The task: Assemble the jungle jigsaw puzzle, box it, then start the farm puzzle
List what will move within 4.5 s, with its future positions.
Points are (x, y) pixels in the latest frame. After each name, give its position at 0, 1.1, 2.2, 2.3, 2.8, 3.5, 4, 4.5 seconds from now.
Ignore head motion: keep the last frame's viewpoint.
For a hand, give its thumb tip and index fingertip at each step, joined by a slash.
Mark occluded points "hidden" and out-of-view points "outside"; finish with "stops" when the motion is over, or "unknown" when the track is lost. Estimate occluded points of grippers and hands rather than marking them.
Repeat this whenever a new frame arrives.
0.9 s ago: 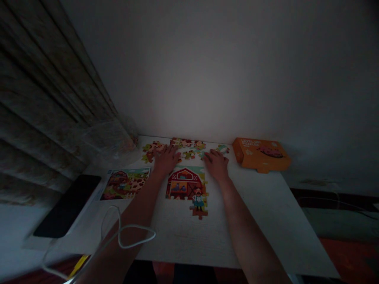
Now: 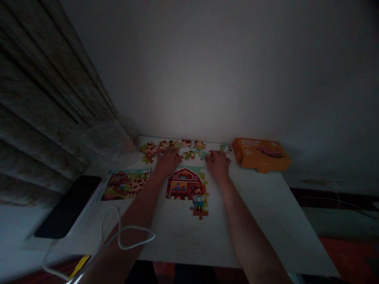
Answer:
yellow and brown puzzle piece: hidden hidden (200, 145) (200, 145) (200, 146) (212, 150) (210, 150) (209, 150)
left hand: (180, 156)/(179, 150) (182, 155)/(179, 159) (179, 154)/(180, 148) (179, 154)/(179, 147) (178, 154)/(177, 147) (175, 152)/(177, 147) stops
right hand: (209, 156)/(209, 152) (199, 150)/(197, 147) (205, 154)/(207, 150) (204, 153)/(207, 150) (198, 148)/(201, 145) (212, 154)/(215, 150) (211, 153)/(213, 148) (213, 152)/(212, 147)

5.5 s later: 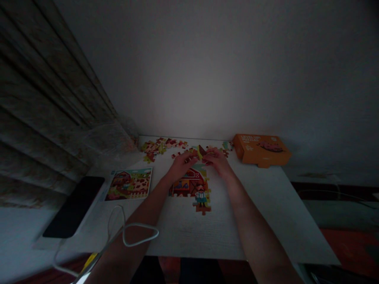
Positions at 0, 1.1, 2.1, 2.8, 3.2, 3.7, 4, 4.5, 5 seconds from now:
assembled red barn puzzle section: (190, 184) (190, 184) (190, 184) (190, 184) (190, 184) (190, 182) (190, 178) (185, 176) (186, 177)
yellow and brown puzzle piece: (202, 152) (211, 152) stops
pink and red puzzle piece: (182, 144) (182, 144) (185, 141) (189, 140) (206, 154) (213, 155) (216, 157) (212, 182) (210, 185)
left hand: (195, 158)/(197, 158) (173, 153)/(170, 147) (183, 148)/(185, 144) (189, 140)/(189, 138) (202, 157)/(200, 154) (204, 182)/(205, 169) (203, 180)/(202, 166) (197, 174)/(196, 162) (197, 176)/(197, 164)
right hand: (204, 156)/(207, 153) (215, 151)/(216, 152) (214, 148)/(213, 149) (209, 149)/(209, 148) (206, 152)/(205, 151) (212, 152)/(214, 153) (215, 154)/(218, 154) (209, 181)/(205, 173) (208, 182)/(206, 179)

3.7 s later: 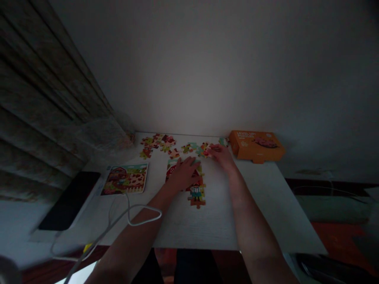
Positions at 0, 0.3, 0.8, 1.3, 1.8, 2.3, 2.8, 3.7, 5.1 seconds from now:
pink and red puzzle piece: (207, 151) (210, 152) (205, 177) (204, 179) (204, 179) (212, 188) stops
left hand: (199, 177)/(201, 165) (198, 175)/(197, 162) (193, 170)/(191, 158) (193, 172)/(192, 161) (193, 172)/(192, 161) (199, 177)/(199, 166) (182, 159)/(183, 154) (168, 156)/(172, 152) (162, 149)/(161, 145)
right hand: (207, 148)/(209, 149) (210, 150)/(214, 151) (203, 176)/(200, 169) (203, 178)/(201, 175) (202, 178)/(199, 176) (215, 157)/(218, 154) (215, 158)/(216, 151) (193, 177)/(193, 166) (204, 162)/(202, 159)

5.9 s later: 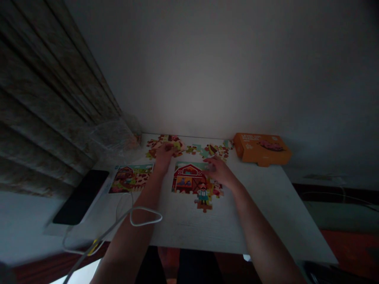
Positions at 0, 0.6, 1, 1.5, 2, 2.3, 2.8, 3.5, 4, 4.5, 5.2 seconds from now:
assembled red barn puzzle section: (192, 181) (192, 181) (192, 181) (192, 181) (192, 181) (192, 181) (192, 181) (192, 181) (192, 181) (187, 175) (186, 172)
lime green puzzle piece: (175, 147) (211, 159) (215, 157) (217, 188) (215, 198) (214, 198) (214, 198) (217, 200) (213, 195) (209, 190) (209, 190)
left hand: (177, 149)/(174, 147) (201, 165)/(202, 163) (209, 204)/(209, 187) (208, 206)/(209, 188) (208, 211)/(211, 198) (209, 211)/(211, 198) (209, 212)/(214, 205) (208, 211)/(213, 203) (208, 207)/(213, 199) (202, 199)/(206, 192) (181, 158)/(183, 153)
right hand: (203, 170)/(203, 161) (212, 159)/(213, 156) (215, 155)/(218, 153) (220, 188)/(221, 182) (218, 197)/(216, 194) (219, 198)/(217, 197) (218, 197)/(217, 196) (225, 195)/(221, 190) (218, 193)/(217, 186) (211, 185)/(209, 179) (210, 158)/(206, 155)

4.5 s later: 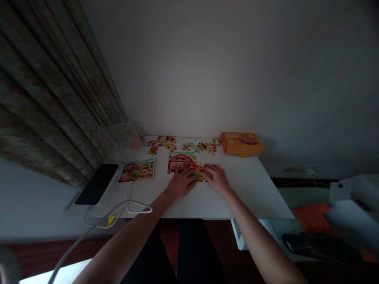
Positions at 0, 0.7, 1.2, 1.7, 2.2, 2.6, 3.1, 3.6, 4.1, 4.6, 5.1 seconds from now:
pink and red puzzle piece: (206, 172) (206, 172) (206, 172) (206, 172) (200, 162) stops
left hand: (196, 183)/(199, 179) (177, 154)/(179, 150) (181, 156)/(180, 151) (185, 158)/(184, 150) (184, 159)/(183, 152) (185, 159)/(184, 153) (185, 156)/(185, 151) (185, 156)/(185, 150) (185, 155)/(185, 151) (181, 153)/(182, 149) (162, 149)/(160, 146)
right hand: (202, 173)/(201, 169) (201, 153)/(199, 151) (202, 150)/(201, 146) (205, 149)/(205, 144) (206, 150)/(211, 145) (210, 148)/(209, 145) (201, 149)/(203, 146) (200, 148)/(201, 148) (199, 150)/(199, 146) (204, 149)/(203, 145) (208, 144)/(207, 144)

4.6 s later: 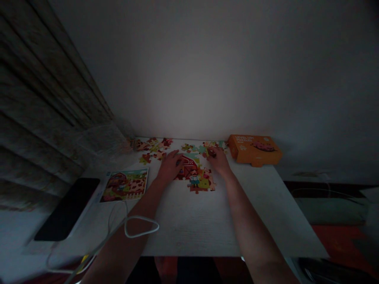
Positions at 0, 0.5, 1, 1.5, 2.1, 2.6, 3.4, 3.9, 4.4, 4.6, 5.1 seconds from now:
yellow and orange puzzle piece: hidden hidden hidden hidden (149, 151) (156, 159) (170, 172) (173, 183) (184, 185) (186, 186) (188, 185)
left hand: (181, 160)/(183, 155) (158, 155)/(156, 151) (161, 155)/(160, 152) (155, 153)/(158, 145) (151, 150)/(154, 145) (158, 164)/(153, 154) (168, 170)/(168, 166) (175, 183)/(170, 177) (188, 182)/(184, 179) (188, 181)/(184, 181) (191, 179)/(190, 166)
right hand: (209, 154)/(207, 149) (214, 149)/(213, 149) (210, 153)/(212, 150) (210, 154)/(208, 150) (212, 153)/(213, 151) (202, 156)/(202, 155) (187, 175)/(184, 164) (188, 175)/(183, 164) (190, 175)/(185, 167) stops

